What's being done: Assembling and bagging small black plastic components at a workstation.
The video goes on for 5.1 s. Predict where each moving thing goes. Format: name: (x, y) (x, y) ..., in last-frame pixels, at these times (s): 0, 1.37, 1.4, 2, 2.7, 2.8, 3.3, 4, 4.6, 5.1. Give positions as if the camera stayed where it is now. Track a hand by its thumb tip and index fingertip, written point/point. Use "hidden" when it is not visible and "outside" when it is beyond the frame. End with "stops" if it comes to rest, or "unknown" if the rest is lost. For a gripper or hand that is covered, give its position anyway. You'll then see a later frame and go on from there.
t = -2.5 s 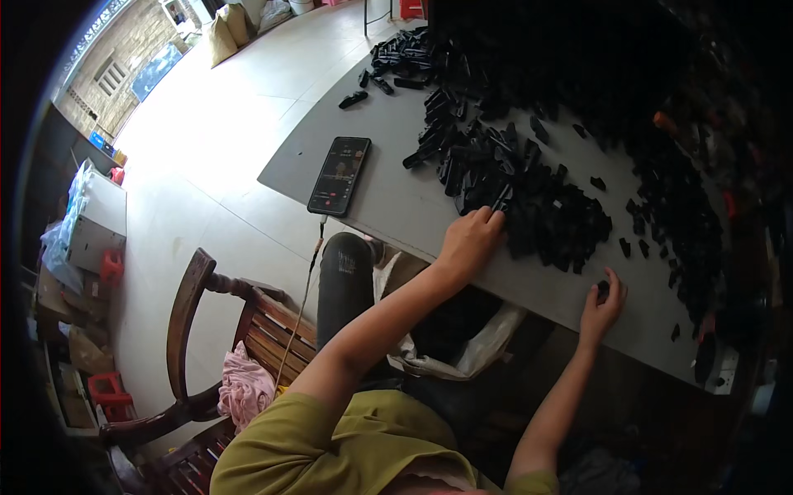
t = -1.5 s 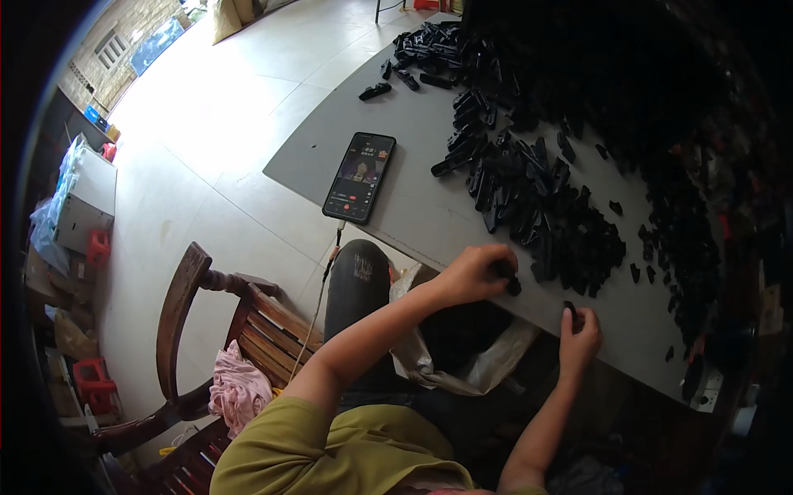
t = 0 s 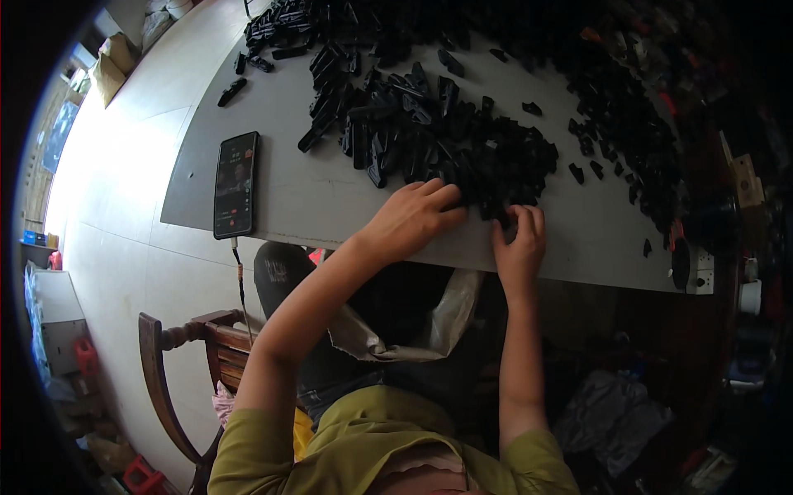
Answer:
small black plastic insert: (509, 228) (462, 255) (462, 255) (456, 262) hidden hidden hidden hidden hidden hidden
long black plastic clip body: hidden hidden hidden hidden (423, 226) (427, 236) (420, 243) hidden hidden hidden
small black plastic insert: hidden hidden hidden hidden (509, 222) (493, 232) (449, 254) hidden hidden hidden
long black plastic clip body: hidden hidden hidden hidden hidden hidden hidden (452, 218) (444, 240) hidden
small black plastic insert: hidden hidden hidden hidden hidden hidden hidden (509, 230) (484, 253) hidden
left hand: (442, 223)/(460, 213) (424, 256)/(434, 234) (422, 257)/(431, 236) (418, 265)/(429, 249) (427, 240)/(425, 195) (424, 247)/(426, 205) (418, 258)/(429, 236) (452, 225)/(458, 199) (429, 248)/(438, 230) (432, 222)/(427, 207)
right hand: (500, 220)/(511, 206) (448, 259)/(453, 237) (448, 260)/(453, 237) (442, 266)/(447, 242) (505, 226)/(503, 203) (483, 237)/(479, 214) (438, 260)/(441, 236) (497, 221)/(500, 213) (467, 256)/(470, 233) (491, 213)/(506, 197)

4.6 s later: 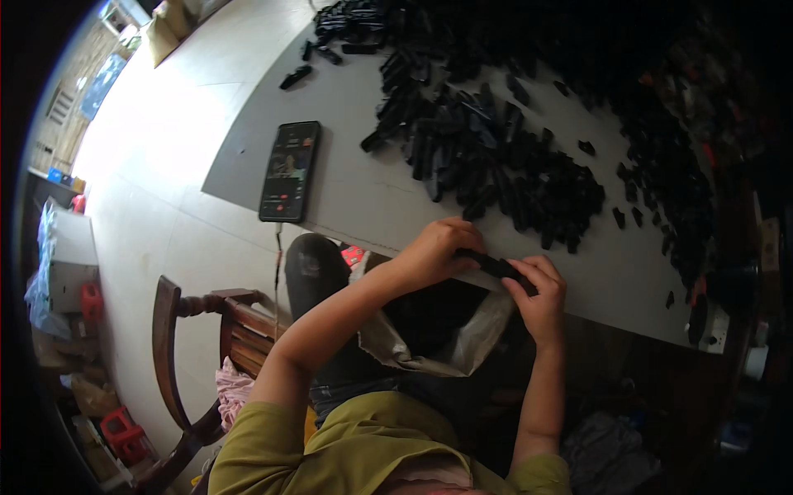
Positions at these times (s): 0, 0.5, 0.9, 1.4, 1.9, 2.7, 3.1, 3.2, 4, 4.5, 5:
long black plastic clip body: hidden hidden (483, 225) (466, 260) (469, 267) hidden hidden hidden hidden hidden hidden
small black plastic insert: hidden (551, 239) (541, 255) (507, 279) (503, 285) hidden hidden hidden hidden hidden hidden
long black plastic clip body: hidden hidden (504, 194) (504, 194) (504, 194) (491, 220) (484, 233) (481, 248) (479, 268) (477, 289) hidden
small black plastic insert: hidden hidden hidden hidden hidden (564, 234) (563, 250) (537, 258) (514, 280) hidden hidden
left hand: (470, 267)/(482, 251) (478, 242)/(476, 227) (473, 237)/(480, 213) (455, 268)/(464, 251) (460, 276)/(471, 261) (492, 241)/(505, 216) (478, 251)/(480, 230) (473, 261)/(478, 241) (472, 276)/(481, 262) (465, 288)/(472, 276) (438, 250)/(434, 243)
right hand: (504, 280)/(512, 259) (533, 242)/(550, 228) (528, 256)/(538, 244) (487, 280)/(491, 258) (482, 288)/(493, 270) (558, 237)/(566, 220) (555, 248)/(564, 232) (530, 258)/(535, 239) (503, 284)/(508, 263) (530, 270)/(535, 253) (566, 246)/(574, 246)

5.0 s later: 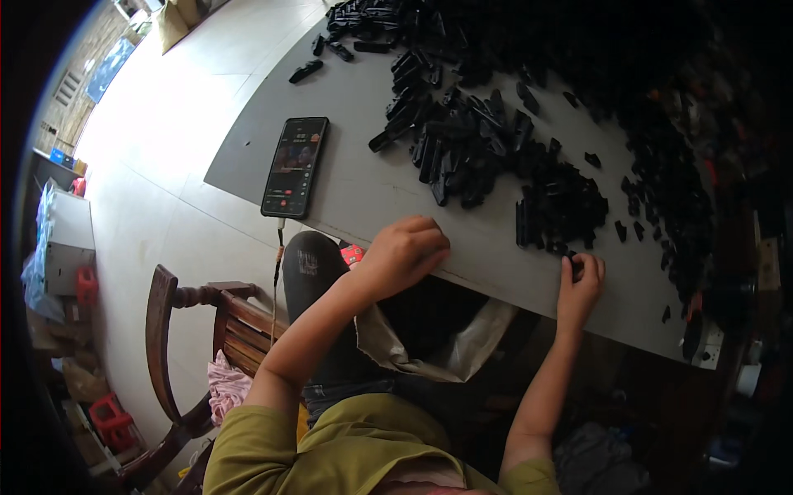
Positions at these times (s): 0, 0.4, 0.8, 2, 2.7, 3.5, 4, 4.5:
long black plastic clip body: hidden hidden hidden (475, 258) (462, 271) hidden hidden hidden
small black plastic insert: (576, 265) (557, 282) (523, 283) (535, 291) (492, 285) hidden hidden hidden
long black plastic clip body: (520, 223) (520, 223) (520, 223) (520, 223) (520, 223) (495, 214) (481, 253) (475, 255)
small black plastic insert: hidden hidden hidden hidden hidden (532, 259) (517, 273) (506, 266)
left hand: (444, 256)/(441, 248) (486, 199)/(490, 185) (481, 197)/(487, 179) (464, 274)/(479, 251) (458, 281)/(472, 266) (485, 241)/(500, 217) (465, 258)/(472, 241) (468, 267)/(473, 251)
right hand: (569, 259)/(576, 259) (550, 277)/(560, 263) (514, 281)/(526, 269) (524, 283)/(534, 278) (484, 285)/(492, 265) (521, 262)/(533, 255) (502, 272)/(512, 254) (489, 273)/(493, 250)

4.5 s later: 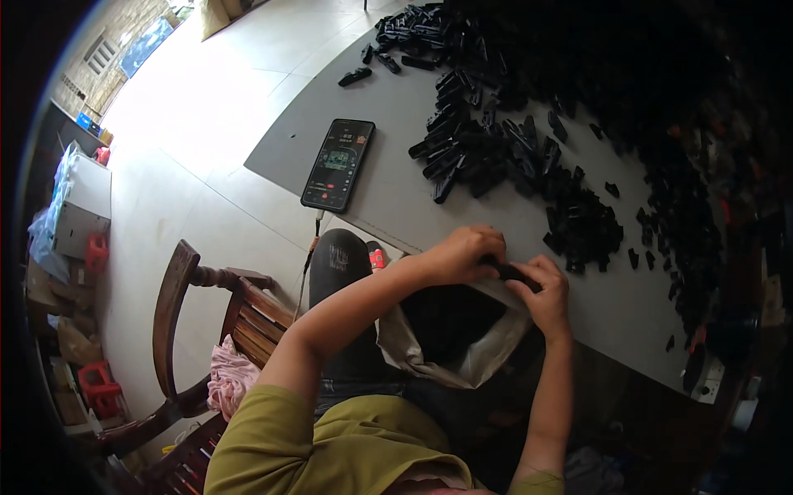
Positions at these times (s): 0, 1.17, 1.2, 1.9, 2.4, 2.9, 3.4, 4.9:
left hand: (490, 277)/(496, 263) (482, 181)/(483, 177) (484, 190)/(485, 186) (483, 266)/(499, 246) (479, 271)/(488, 256) (475, 275)/(488, 260) (463, 217)/(461, 202) (480, 241)/(479, 224)
right hand: (509, 286)/(515, 265) (545, 246)/(560, 234) (546, 246)/(561, 234) (541, 249)/(548, 232) (502, 269)/(510, 249) (500, 285)/(505, 266) (533, 249)/(541, 234) (578, 271)/(588, 263)

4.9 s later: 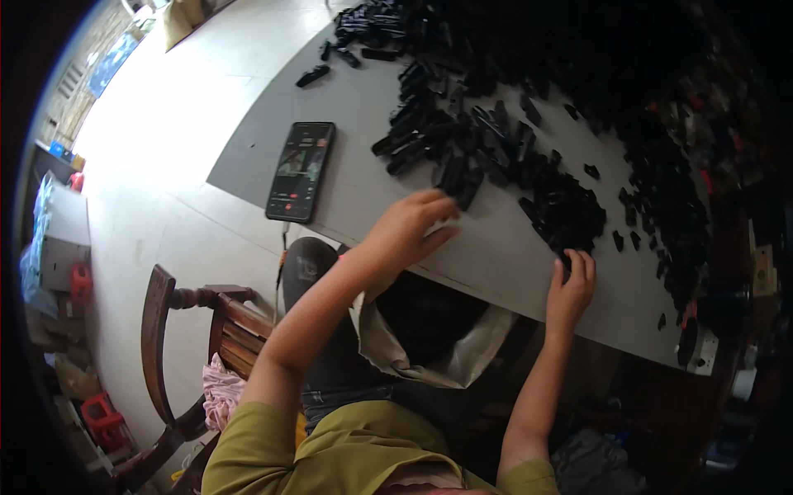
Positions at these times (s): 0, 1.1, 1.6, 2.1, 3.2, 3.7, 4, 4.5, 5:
long black plastic clip body: hidden (469, 261) (473, 264) (469, 279) hidden hidden hidden hidden hidden
small black plastic insert: (567, 264) (500, 267) (510, 276) hidden hidden hidden hidden hidden hidden
long black plastic clip body: hidden hidden hidden hidden (457, 239) (475, 248) (462, 257) (458, 260) (460, 282)
small black plastic insert: hidden hidden hidden hidden (505, 254) (508, 255) (503, 270) (486, 269) hidden
long black plastic clip body: hidden hidden hidden hidden (444, 180) (444, 180) (444, 180) (444, 180) (480, 209)
left hand: (455, 238)/(453, 221) (464, 274)/(471, 255) (464, 274)/(471, 257) (454, 276)/(462, 260) (452, 246)/(460, 230) (461, 269)/(471, 246) (449, 265)/(459, 250) (449, 268)/(461, 252) (472, 222)/(474, 205)
right hand: (562, 260)/(571, 250) (483, 267)/(491, 242) (493, 277)/(497, 252) (501, 270)/(506, 253) (522, 241)/(517, 240) (499, 261)/(507, 244) (489, 279)/(495, 257) (471, 269)/(477, 248) (512, 226)/(517, 218)

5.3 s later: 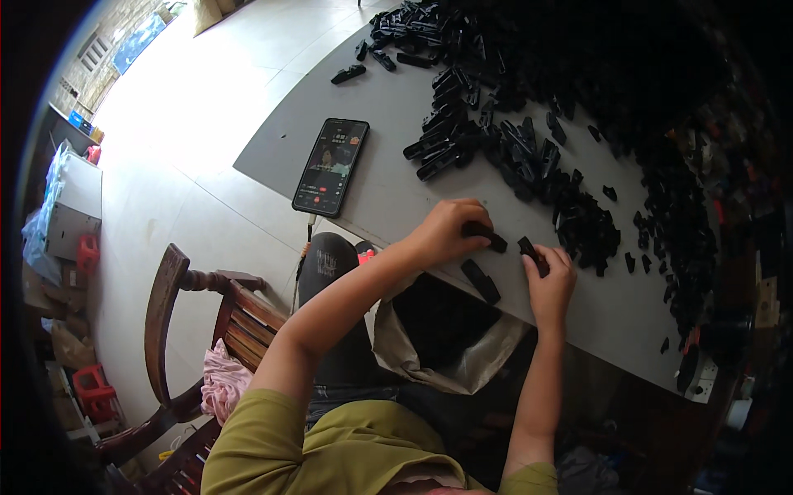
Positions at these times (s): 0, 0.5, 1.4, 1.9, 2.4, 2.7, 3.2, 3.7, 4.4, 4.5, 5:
small black plastic insert: (533, 255) (518, 265) hidden hidden hidden hidden hidden hidden hidden hidden hidden
long black plastic clip body: hidden hidden (475, 208) (474, 213) (494, 243) (496, 247) (480, 287) hidden hidden hidden hidden
small black plastic insert: hidden hidden (574, 257) (578, 265) (529, 265) (526, 265) hidden hidden hidden hidden hidden
long black plastic clip body: hidden hidden hidden hidden hidden hidden hidden (474, 196) (484, 244) (487, 246) (495, 262)
small black plastic insert: hidden hidden hidden hidden hidden hidden hidden (564, 249) (556, 277) (552, 279) (542, 285)
left hand: (483, 244)/(490, 225) (482, 258)/(489, 243) (464, 215)/(461, 208) (487, 216)/(486, 211) (483, 245)/(489, 232) (483, 252)/(491, 238) (471, 213)/(473, 191) (466, 221)/(474, 209) (479, 251)/(492, 236) (481, 245)/(493, 229) (483, 263)/(487, 250)
right hand: (528, 256)/(536, 245) (504, 267)/(510, 249) (569, 254)/(579, 249) (585, 265)/(584, 247) (516, 264)/(522, 245) (516, 263)/(522, 245) (500, 286)/(504, 266) (556, 245)/(565, 237) (549, 269)/(559, 257) (545, 270)/(554, 258) (530, 283)/(541, 271)

